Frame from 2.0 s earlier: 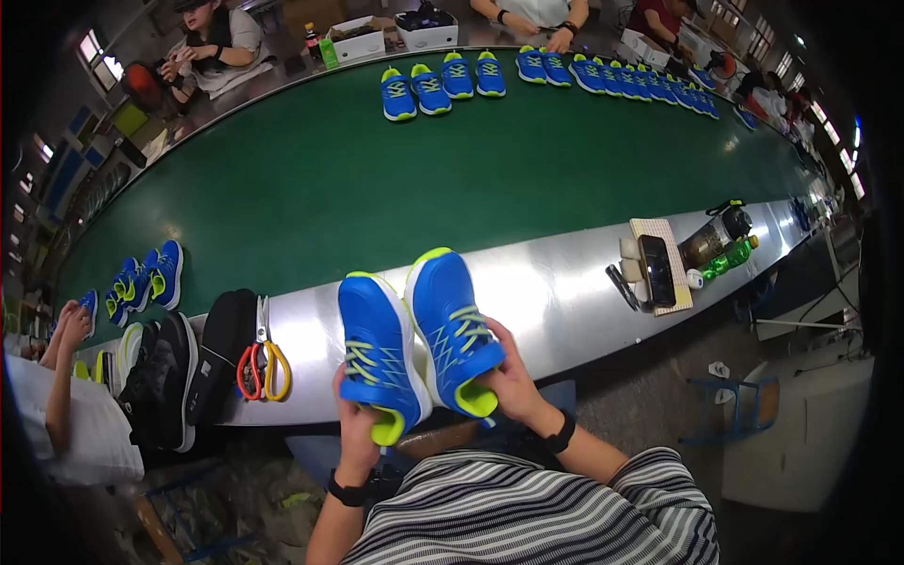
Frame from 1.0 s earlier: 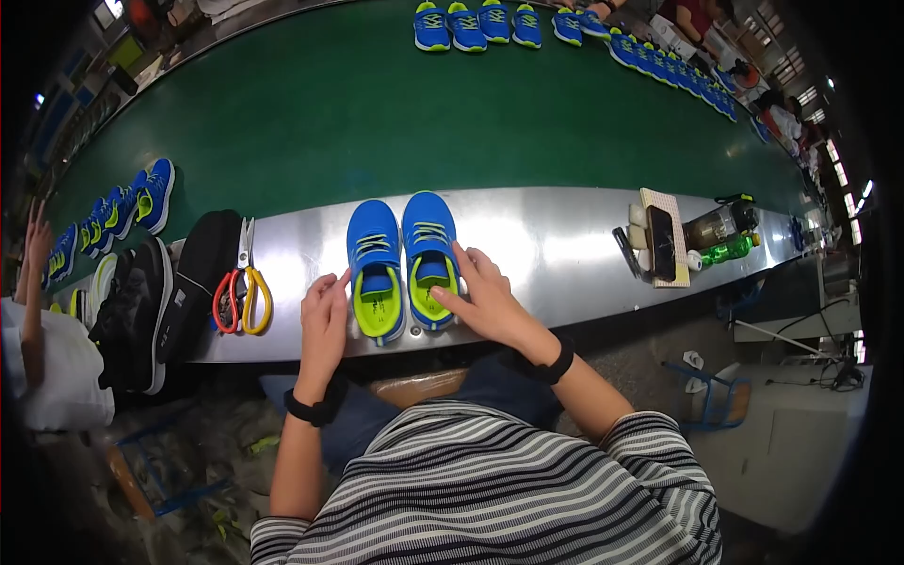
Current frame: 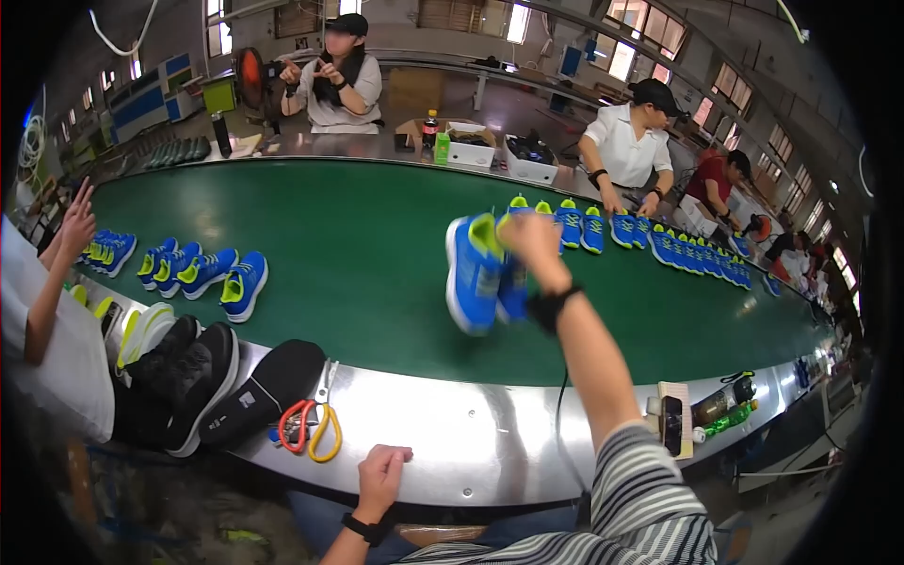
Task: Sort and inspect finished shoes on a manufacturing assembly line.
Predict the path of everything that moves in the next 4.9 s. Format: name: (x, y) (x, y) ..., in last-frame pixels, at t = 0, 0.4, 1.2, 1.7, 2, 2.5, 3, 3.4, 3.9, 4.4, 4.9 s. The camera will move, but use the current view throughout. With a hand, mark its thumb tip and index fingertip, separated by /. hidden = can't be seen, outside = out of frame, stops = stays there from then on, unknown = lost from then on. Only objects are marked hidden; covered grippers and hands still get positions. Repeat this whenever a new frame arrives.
pair of blue and lime sneakers: (487, 271) (500, 230) stops
pair of blue and lime sneakers: (229, 280) (229, 280) (235, 285) (249, 281) (320, 289) (468, 456) (462, 453) (468, 442) (465, 424) (442, 441) (430, 412)
left hand: (394, 453)/(403, 455) (405, 457)/(410, 454) (261, 302)/(227, 269) (258, 302)/(235, 278) (316, 318)/(290, 282) (428, 491)/(409, 453) (402, 475)/(411, 460) (404, 484)/(406, 449) (403, 436)/(392, 406) (379, 446)/(390, 432) (372, 453)/(380, 451)
right hand: (498, 232)/(510, 231) (495, 303)/(496, 286) (491, 508)/(499, 449) (482, 497)/(491, 448) (471, 499)/(481, 448) (487, 479)/(503, 444) (486, 484)/(479, 456) (492, 485)/(511, 442) (479, 444)/(497, 408) (468, 467)/(451, 448) (446, 414)/(453, 401)

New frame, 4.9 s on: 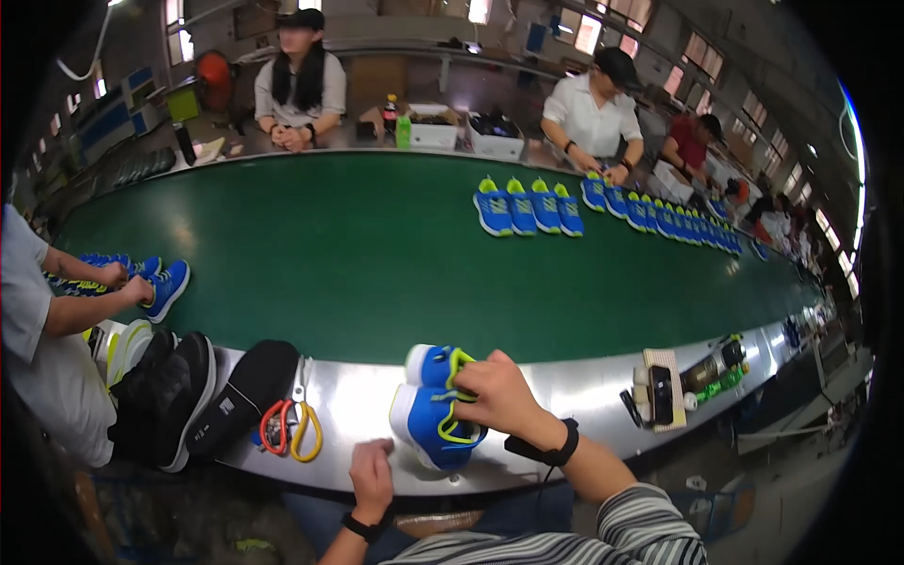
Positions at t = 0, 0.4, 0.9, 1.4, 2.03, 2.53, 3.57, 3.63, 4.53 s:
pair of blue and lime sneakers: (442, 407) (492, 200) stops
left hand: (382, 452)/(390, 448) (398, 457)/(404, 457) (401, 459)/(405, 458) (394, 456)/(397, 456) (402, 454)/(400, 455) (404, 449)/(401, 446) stops
right hand: (455, 405)/(462, 391) (484, 141)/(507, 132) (437, 335)/(430, 328) (433, 339)/(428, 331) (441, 334)/(436, 329) stops

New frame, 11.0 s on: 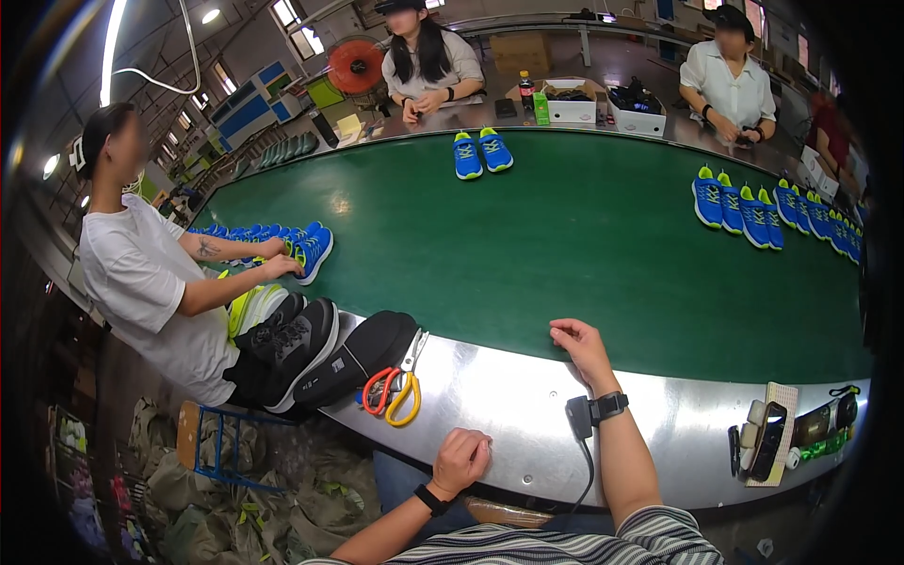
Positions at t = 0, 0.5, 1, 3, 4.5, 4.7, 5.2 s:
pair of blue and lime sneakers: (309, 251) (309, 251) (309, 251) (309, 251) (345, 256) (378, 258) (557, 446)

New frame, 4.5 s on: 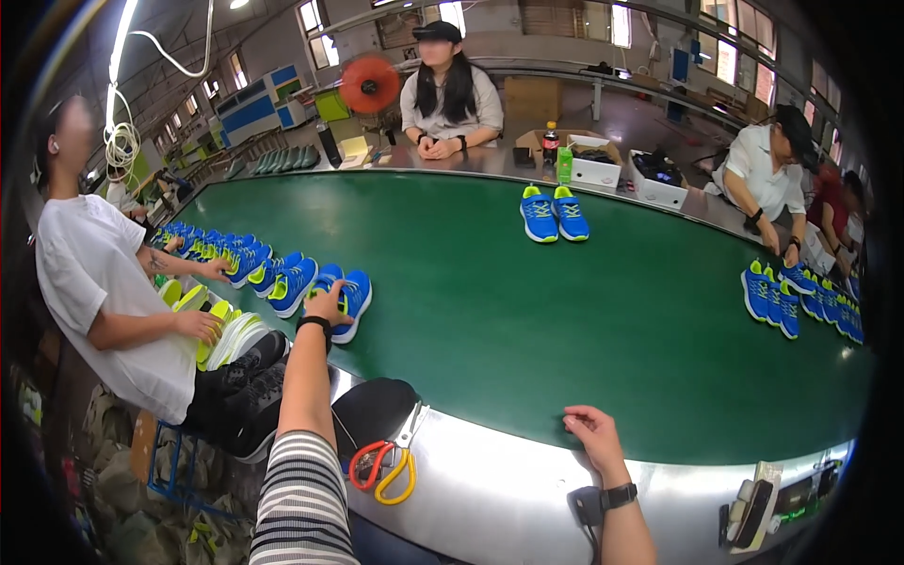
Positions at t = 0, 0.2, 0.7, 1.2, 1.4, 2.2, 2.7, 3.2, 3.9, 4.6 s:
pair of blue and lime sneakers: (340, 301) (386, 322) (579, 554) (575, 553) (589, 550) (588, 560) (562, 546) (582, 529) (696, 270) (696, 270)
left hand: (351, 326)/(346, 283) (392, 335)/(383, 286) outside/(502, 536) (496, 553)/(507, 531) (494, 564)/(495, 521) (494, 530)/(491, 493) (474, 511)/(487, 499) (450, 512)/(453, 507) stops
right hand: (571, 420)/(568, 411) (560, 427)/(559, 414) (576, 558)/(610, 523) outside/(585, 539) outside/(602, 528) (590, 540)/(614, 498) (567, 546)/(556, 531) (599, 511)/(603, 501) (624, 339)/(622, 326) (568, 426)/(565, 413)

